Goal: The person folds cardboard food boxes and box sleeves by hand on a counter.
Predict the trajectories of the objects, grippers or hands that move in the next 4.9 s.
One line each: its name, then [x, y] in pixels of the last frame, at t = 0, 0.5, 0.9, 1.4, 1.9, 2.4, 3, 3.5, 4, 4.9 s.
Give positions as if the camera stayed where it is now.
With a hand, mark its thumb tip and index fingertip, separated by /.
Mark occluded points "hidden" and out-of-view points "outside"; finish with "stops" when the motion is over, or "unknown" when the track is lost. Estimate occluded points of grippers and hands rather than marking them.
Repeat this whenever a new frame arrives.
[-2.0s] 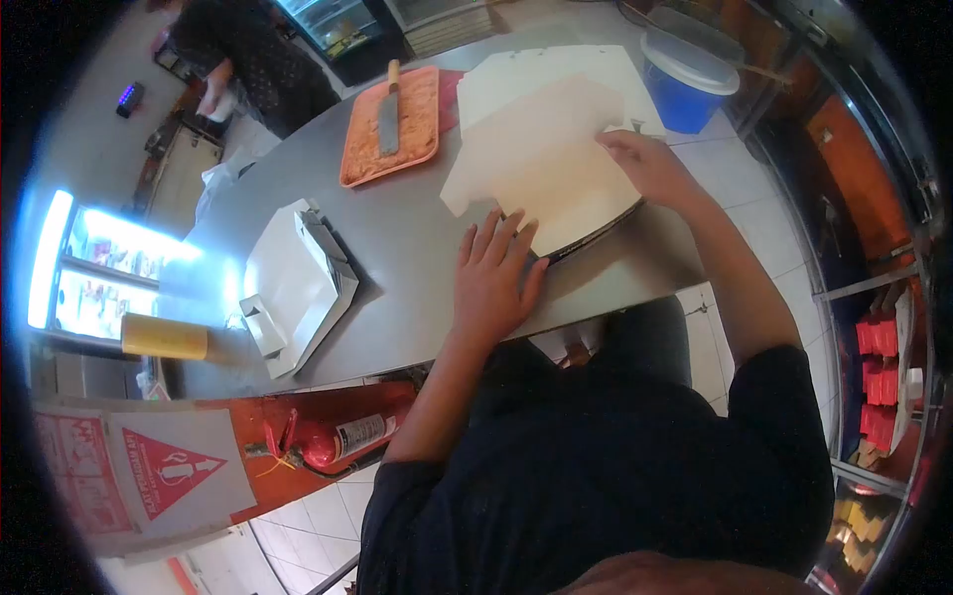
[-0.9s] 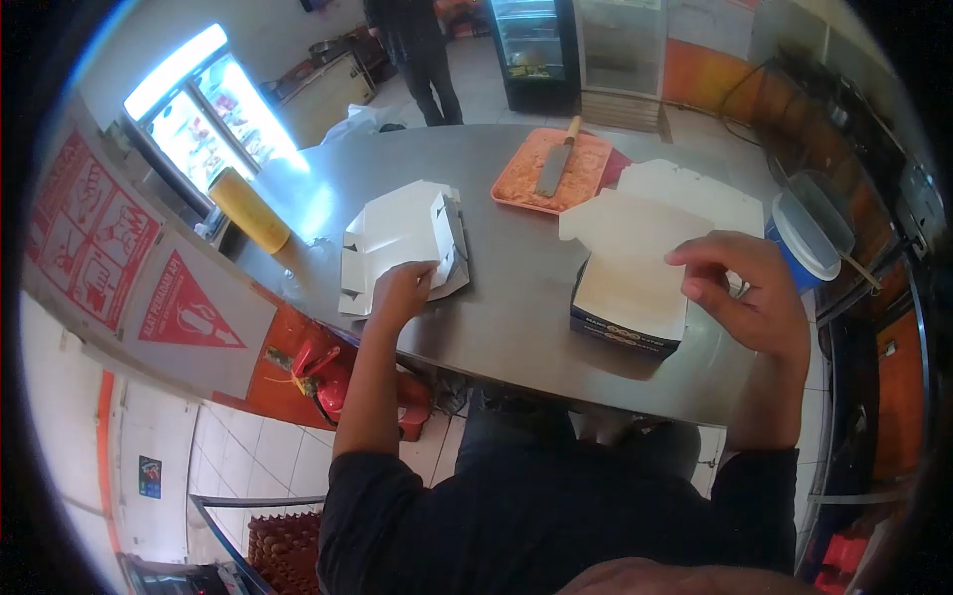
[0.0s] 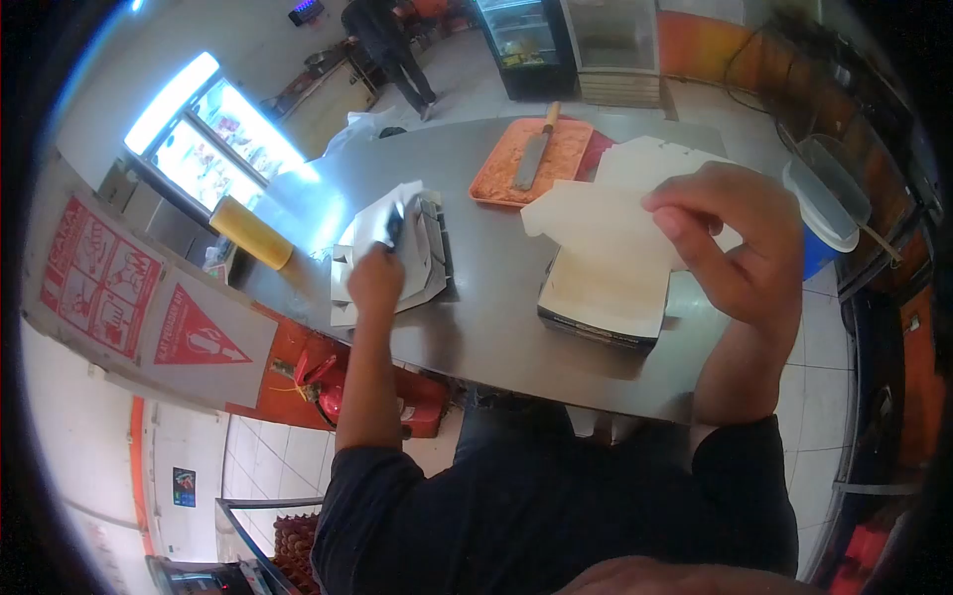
blue and orange cardboard food box: [378, 238] [303, 174] [429, 161] [522, 118] [532, 129] [558, 137] [625, 95] [701, 111] [714, 139] [648, 56]
left hand: [388, 254]/[384, 255] [377, 200]/[351, 179] [352, 250]/[436, 146] [527, 138]/[525, 116] [522, 141]/[516, 93] [575, 146]/[557, 100] [626, 177]/[622, 98] [600, 266]/[631, 217] [616, 192]/[599, 103] [598, 141]/[574, 73]
right hand: [669, 213]/[663, 205] [549, 244]/[533, 164] [606, 220]/[608, 120] [666, 167]/[703, 91] [621, 267]/[617, 185] [634, 228]/[662, 143] [639, 170]/[704, 141] [732, 213]/[765, 120] [814, 155]/[825, 130] [706, 121]/[701, 102]

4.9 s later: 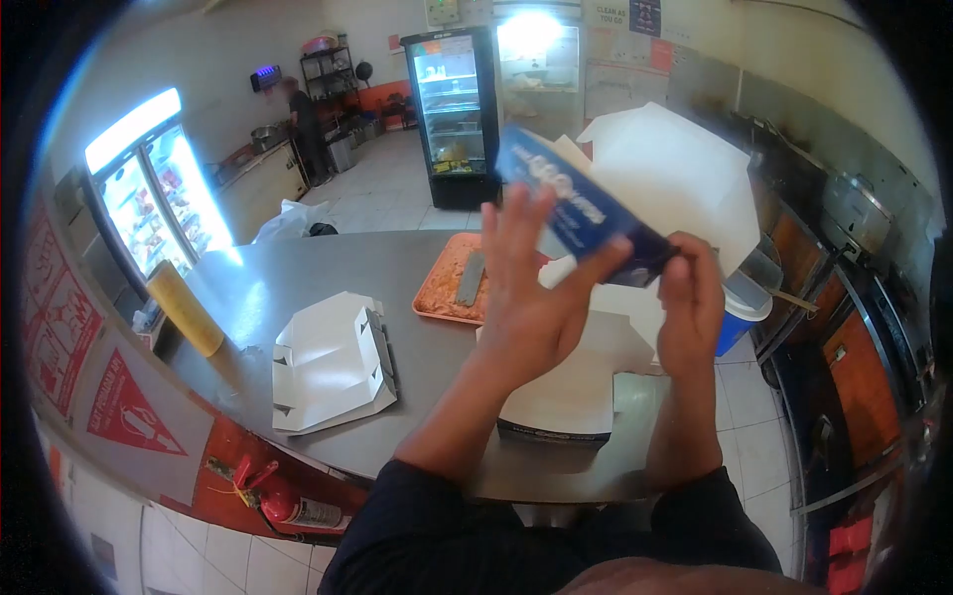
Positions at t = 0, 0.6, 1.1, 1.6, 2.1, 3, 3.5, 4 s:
blue and orange cardboard food box: [625, 201] [576, 236] [641, 217] [637, 228] [620, 205] [697, 259] [682, 272] [750, 362]
left hand: [588, 278]/[591, 226] [599, 335]/[522, 235] [623, 318]/[628, 279] [625, 304]/[618, 253] [605, 294]/[609, 249] [629, 340]/[651, 331] [643, 382]/[631, 331] [521, 444]/[518, 422]
right hand: [670, 258]/[665, 240] [728, 259]/[703, 232] [626, 349]/[629, 297] [635, 312]/[643, 289] [637, 281]/[652, 282] [665, 310]/[679, 275] [647, 314]/[654, 291] [796, 372]/[791, 350]

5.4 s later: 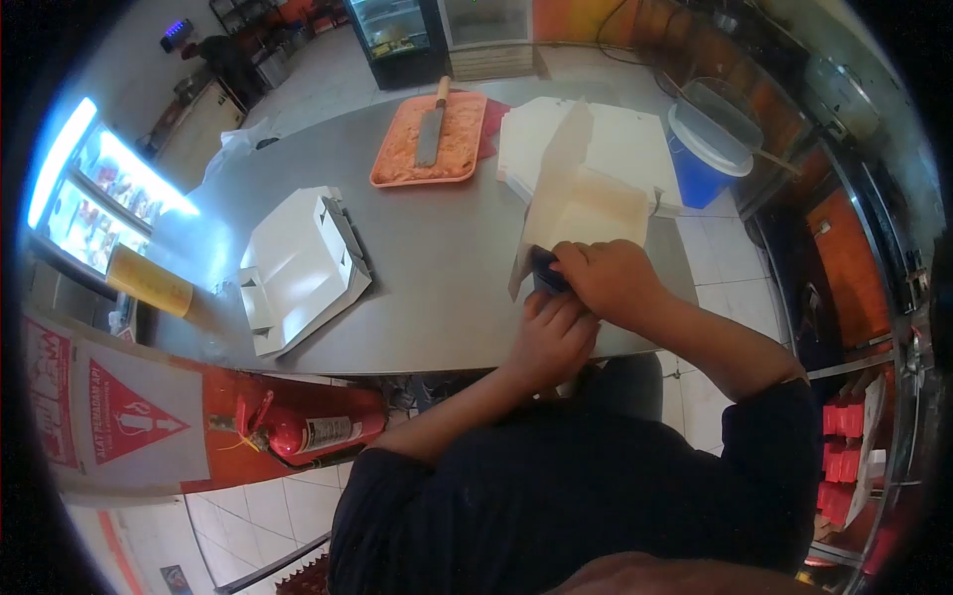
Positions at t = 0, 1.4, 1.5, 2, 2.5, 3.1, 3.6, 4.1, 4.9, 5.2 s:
blue and orange cardboard food box: [298, 269] [298, 269] [298, 269] [298, 269] [298, 269] [298, 269] [298, 269] [291, 264] [246, 225] [239, 186]
stack of nested folded food boxes: [573, 260] [592, 289] [592, 293] [600, 285] [602, 283] [605, 280] [581, 281] stops
left hand: [590, 331]/[594, 312] [567, 315]/[566, 274] [560, 310]/[550, 278] [544, 289]/[531, 269] [541, 284]/[529, 232] [539, 299]/[534, 291] [429, 271]/[415, 240] [347, 262]/[336, 256] [224, 252]/[230, 262] [227, 218]/[244, 205]
right hand: [564, 271]/[570, 262] [623, 187]/[627, 178] [626, 192]/[621, 174] [626, 199]/[613, 185] [620, 203]/[611, 196] [623, 209]/[614, 189] [610, 277]/[606, 257] [612, 240]/[605, 221] [633, 246]/[636, 212] [590, 201]/[578, 132]

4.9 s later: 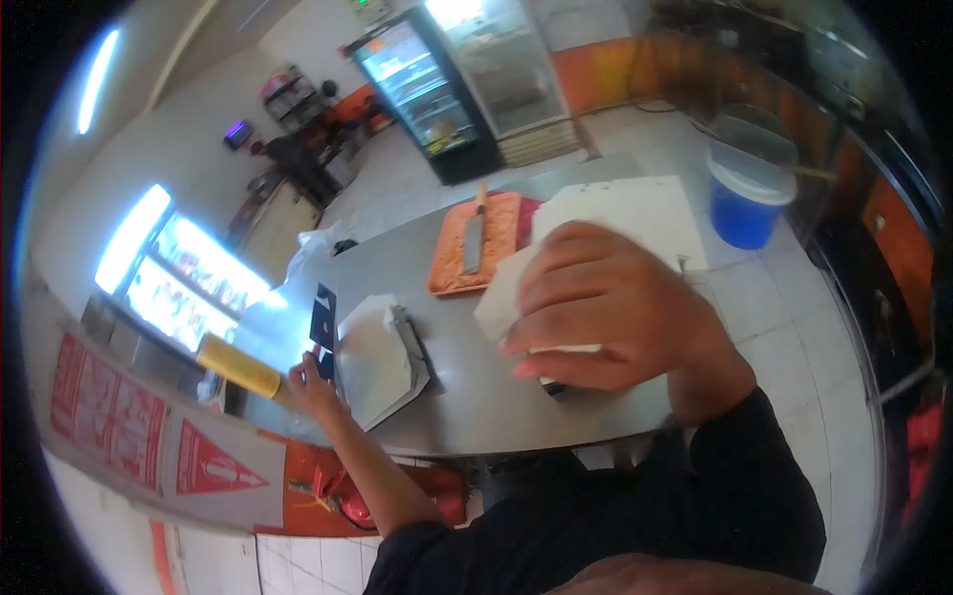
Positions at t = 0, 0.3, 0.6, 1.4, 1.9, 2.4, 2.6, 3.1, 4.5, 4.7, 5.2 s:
blue and orange cardboard food box: [323, 330] [307, 308] [400, 210] [423, 244] [444, 239] [451, 240] [504, 173] [445, 141] [533, 114] [528, 113] [478, 153]
left hand: [304, 355]/[309, 363] [296, 345]/[308, 334] [360, 332]/[389, 238] [464, 252]/[446, 216] [466, 248]/[447, 216] [512, 240]/[472, 203] [500, 238]/[473, 173] [451, 215]/[425, 171] [507, 215]/[531, 200] [500, 213]/[522, 185] [414, 272]/[380, 189]
right hand: [532, 365]/[526, 341] [521, 327]/[491, 282] [525, 263]/[483, 198] [559, 315]/[522, 263] [538, 290]/[515, 252] [543, 256]/[525, 212] [556, 208]/[568, 195] [554, 257]/[548, 199] [568, 165]/[563, 143] [570, 167]/[566, 149] [584, 177]/[578, 179]

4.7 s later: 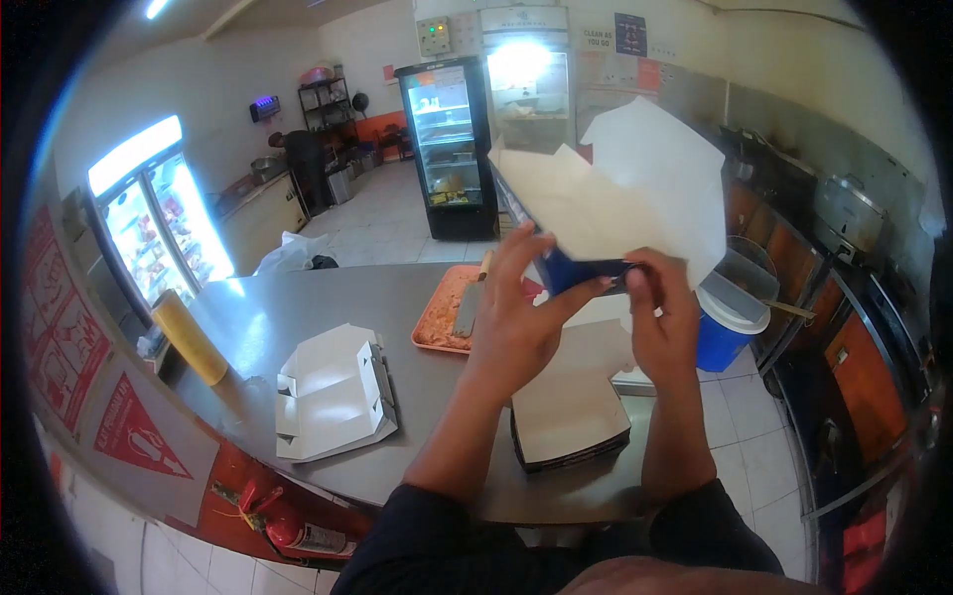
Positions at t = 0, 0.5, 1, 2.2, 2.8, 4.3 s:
blue and orange cardboard food box: [610, 213] [562, 234] [569, 265] [612, 218] [655, 269] [695, 336]
left hand: [554, 293]/[590, 276] [495, 329]/[456, 228] [584, 326]/[567, 286] [590, 320]/[604, 306] [611, 361]/[638, 344] [521, 454]/[526, 425]
right hand: [635, 274]/[634, 256] [650, 287]/[636, 285] [641, 350]/[642, 276] [642, 303]/[647, 283] [661, 304]/[670, 297] [755, 386]/[771, 326]

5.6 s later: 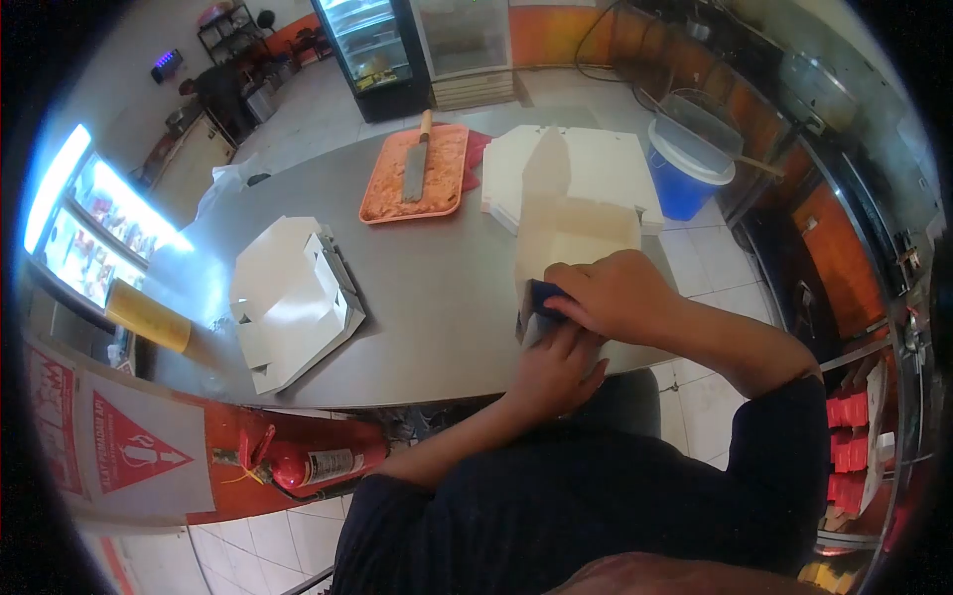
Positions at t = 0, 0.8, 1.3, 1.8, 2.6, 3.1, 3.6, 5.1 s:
blue and orange cardboard food box: hidden [526, 250] [525, 272] hidden hidden hidden hidden hidden
blue and orange cardboard food box: [573, 238] [583, 237] [588, 233] [584, 227] [588, 235] [585, 237] [579, 237] [565, 261]
stack of nested folded food boxes: [566, 290] [563, 302] [573, 309] [607, 305] [607, 312] [608, 312] [608, 310] [595, 337]
left hand: [599, 364]/[600, 326] [586, 339]/[587, 322] [581, 341]/[584, 321] [568, 321]/[549, 274] [565, 304]/[549, 269] [557, 305]/[558, 280] [566, 317]/[555, 275] [305, 292]/[302, 296]
right hand: [555, 309]/[562, 282] [568, 290]/[576, 278] [566, 296]/[572, 285] [622, 205]/[622, 189] [632, 220]/[628, 212] [632, 224]/[626, 217] [637, 219]/[628, 213] [852, 274]/[817, 259]

